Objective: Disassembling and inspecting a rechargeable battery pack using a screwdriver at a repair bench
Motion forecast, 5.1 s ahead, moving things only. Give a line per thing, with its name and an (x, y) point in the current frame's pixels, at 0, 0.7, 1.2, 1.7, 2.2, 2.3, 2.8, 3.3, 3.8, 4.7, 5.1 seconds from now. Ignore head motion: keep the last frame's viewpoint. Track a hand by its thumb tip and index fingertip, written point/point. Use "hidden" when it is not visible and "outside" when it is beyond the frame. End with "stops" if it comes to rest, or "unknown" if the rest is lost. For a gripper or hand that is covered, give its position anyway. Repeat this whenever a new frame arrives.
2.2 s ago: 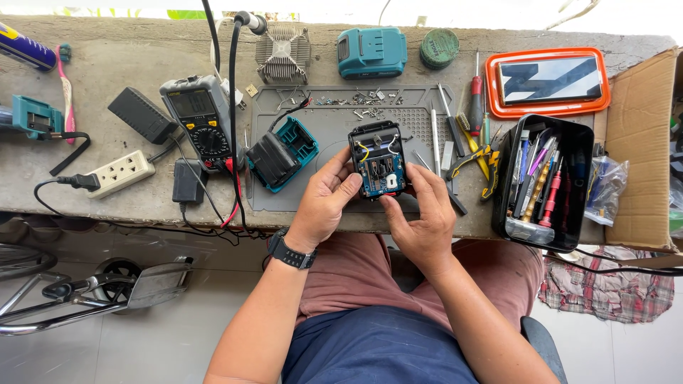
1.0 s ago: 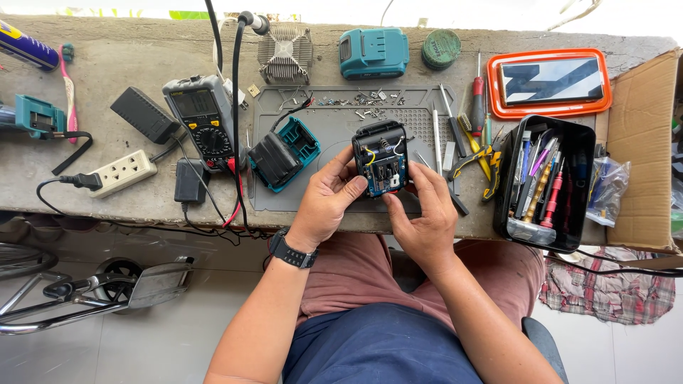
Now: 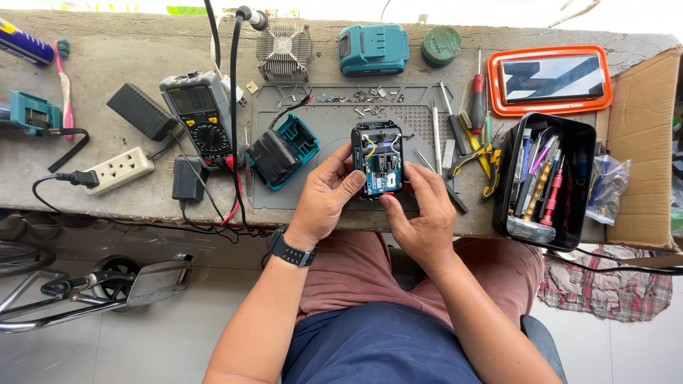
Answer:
black battery bottom casing: (378, 158) (380, 156) (381, 156) (381, 155) (380, 155) (379, 156) (377, 158) (376, 184) (374, 187) (381, 185) (387, 177)
purple cell pack with circuit board: (379, 162) (382, 161) (383, 161) (383, 160) (383, 161) (382, 160) (380, 163) (375, 188) (371, 189) (378, 188) (384, 179)
left hand: (368, 172)/(362, 136) (369, 173)/(362, 137) (368, 175)/(362, 138) (368, 176)/(362, 138) (369, 174)/(363, 137) (368, 172)/(363, 136) (363, 170)/(362, 138) (353, 176)/(365, 152) (357, 167)/(369, 160) (381, 210)/(372, 155) (396, 199)/(358, 143)
right hand: (383, 194)/(405, 165) (383, 193)/(407, 163) (386, 190)/(409, 161) (386, 190)/(409, 161) (386, 191)/(408, 162) (386, 192)/(409, 163) (387, 193)/(407, 163) (473, 169)/(466, 153) (444, 197)/(443, 181) (418, 205)/(419, 191) (410, 198)/(422, 170)

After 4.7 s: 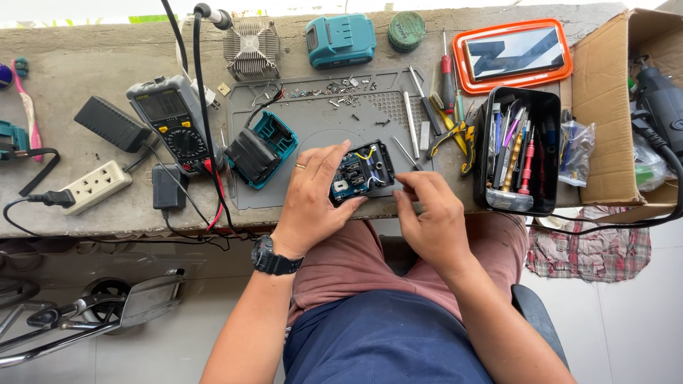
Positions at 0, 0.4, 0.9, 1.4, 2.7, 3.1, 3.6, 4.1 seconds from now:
black battery bottom casing: (361, 172) (365, 162) (362, 167) (362, 167) (337, 176) stops
teal battery top cover: (269, 144) (269, 144) (269, 144) (269, 144) (269, 144) (270, 139) (335, 85) (284, 160)
black-wrapped battery with wires: (252, 156) (252, 156) (252, 156) (252, 156) (252, 156) (260, 160) (302, 172) hidden
left hand: (365, 197)/(349, 144) (378, 185)/(334, 132) (382, 193)/(332, 137) (379, 192)/(339, 141) (284, 178)/(261, 139) (274, 181)/(230, 126) (308, 194)/(282, 139) (297, 194)/(243, 132)
right hand: (400, 188)/(399, 174) (391, 181)/(400, 154) (393, 164)/(395, 150) (391, 155)/(391, 146) (332, 125)/(321, 119) (284, 131)/(294, 131) (372, 76)/(378, 79) (317, 136)/(323, 138)

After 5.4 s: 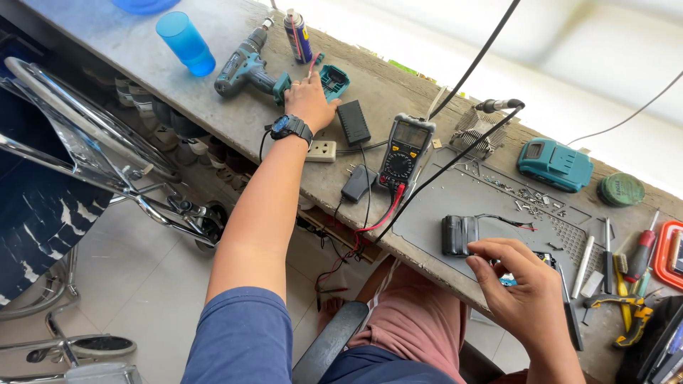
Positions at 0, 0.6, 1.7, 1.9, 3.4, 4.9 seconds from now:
black battery bottom casing: (530, 269) (530, 269) (556, 293) (559, 299) (551, 294) (534, 289)
purple cell pack with circuit board: (515, 274) (515, 274) (543, 292) (545, 298) (539, 294) (524, 291)
teal battery top cover: (332, 83) (324, 95) stops
left hand: (339, 100)/(314, 72) (341, 132)/(339, 114) (546, 315)/(550, 265) (550, 320)/(555, 274) (546, 314)/(545, 266) (531, 330)/(517, 278)
right hand: (473, 259)/(470, 254) (602, 288)/(596, 276) (585, 311)/(588, 299) (585, 303)/(589, 296) (654, 315)/(648, 307) (565, 351)/(532, 315)

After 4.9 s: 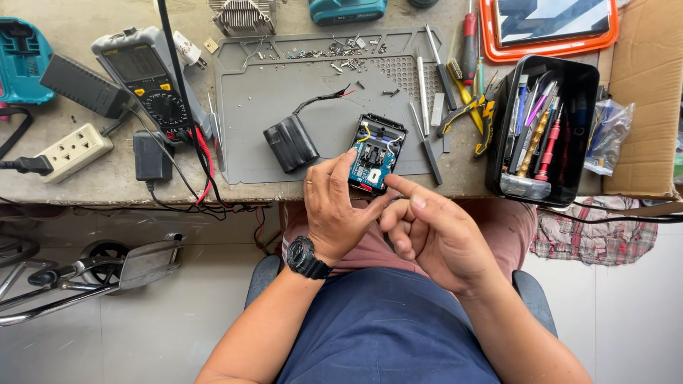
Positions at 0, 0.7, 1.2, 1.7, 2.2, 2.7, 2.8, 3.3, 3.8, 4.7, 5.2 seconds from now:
black battery bottom casing: (375, 153) (376, 153) (378, 150) (381, 153) (452, 109) (436, 106) (435, 106) (437, 100) (431, 107) (411, 140) (395, 164)
purple cell pack with circuit board: (374, 157) (375, 156) (375, 152) (379, 154) (432, 123) (420, 117) (417, 118) (404, 126) (368, 126) (353, 130) (378, 124)
green scalloped insulating strip: hidden hidden hidden hidden hidden hidden hidden (419, 142) (373, 138) (359, 133) (393, 124)
left hand: (395, 191)/(353, 153) (394, 191)/(349, 149) (381, 184)/(347, 143) (384, 185)/(351, 148) (440, 165)/(409, 120) (441, 163)/(413, 123) (437, 165)/(409, 126) (418, 168)/(397, 129) (380, 163)/(366, 120) (362, 157)/(343, 127) (385, 151)/(352, 135)
right hand: (416, 200)/(387, 177) (422, 198)/(390, 177) (410, 207)/(391, 176) (404, 191)/(411, 157) (449, 155)/(471, 88) (447, 143)/(450, 81) (445, 144)/(446, 81) (460, 129)/(458, 76) (457, 119)/(433, 92) (411, 160)/(419, 116) (391, 174)/(391, 151)

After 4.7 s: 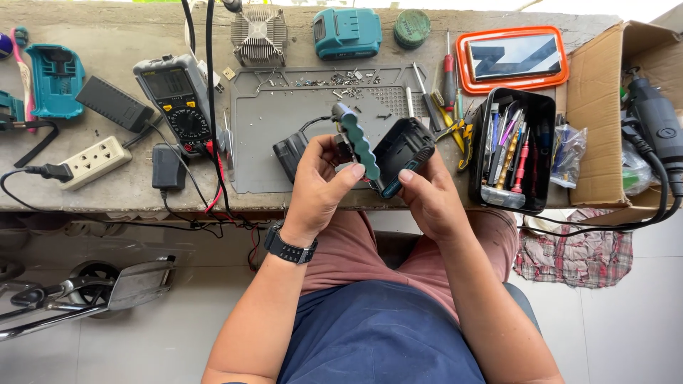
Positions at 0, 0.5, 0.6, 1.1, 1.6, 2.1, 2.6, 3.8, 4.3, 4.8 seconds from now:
black battery bottom casing: (403, 156) (390, 174) (392, 177) (387, 158) (380, 154) (209, 92) (70, 35) (124, 47) stops
purple cell pack with circuit board: (354, 144) (375, 140) (378, 140) (364, 132) (315, 155) (190, 210) (100, 232) (381, 174) (381, 168) (367, 160)
green scalloped insulating strip: (360, 146) (388, 140) (391, 140) (372, 132) (308, 156) (179, 224) (91, 244) (400, 182) (409, 173) (412, 189)
left hand: (362, 166)/(345, 141) (381, 162)/(353, 150) (385, 161)/(355, 148) (372, 155)/(353, 135) (310, 179)/(316, 157) (169, 252)/(192, 165) (67, 273)/(106, 191) (386, 205)/(352, 158) (384, 193)/(353, 153) (371, 186)/(343, 145)
right hand: (404, 173)/(410, 137) (387, 184)/(387, 163) (382, 188)/(388, 175) (416, 169)/(404, 158) (399, 168)/(395, 159) (259, 108)/(239, 100) (113, 45)/(112, 59) (411, 176)/(419, 152) (417, 174)/(420, 172) (440, 181)/(443, 183)

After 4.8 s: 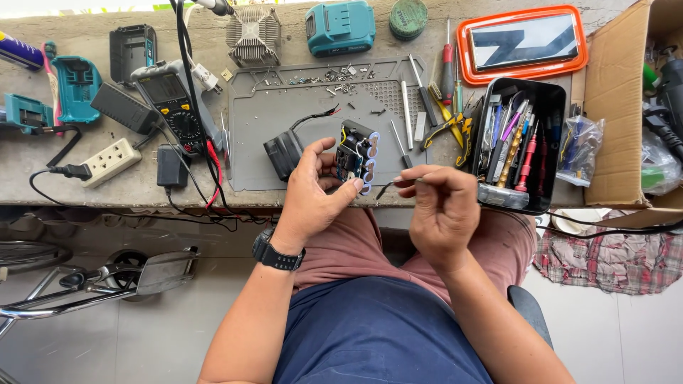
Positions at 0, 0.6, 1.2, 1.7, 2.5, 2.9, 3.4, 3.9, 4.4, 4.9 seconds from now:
purple cell pack with circuit board: (356, 156) (341, 164) (369, 157) (355, 145) (360, 158) (362, 157) (359, 157) (345, 154) (289, 184) (121, 216)
green scalloped insulating strip: (393, 186) (423, 186) (457, 162) (510, 142) (511, 136) (510, 135) (509, 135) (517, 135) (389, 118) hidden
left hand: (359, 183)/(333, 141) (338, 185)/(329, 149) (357, 176)/(364, 137) (331, 162)/(358, 134) (347, 167)/(359, 136) (354, 174)/(361, 138) (344, 165)/(354, 136) (320, 155)/(346, 135) (260, 187)/(304, 165) (92, 227)/(142, 192)
right hand: (421, 177)/(425, 180) (438, 169)/(444, 159) (475, 149)/(482, 140) (536, 121)/(541, 114) (523, 124)/(533, 107) (524, 124)/(534, 107) (525, 124)/(531, 107) (533, 125)/(543, 107) (398, 121)/(402, 119) (77, 108)/(74, 114)

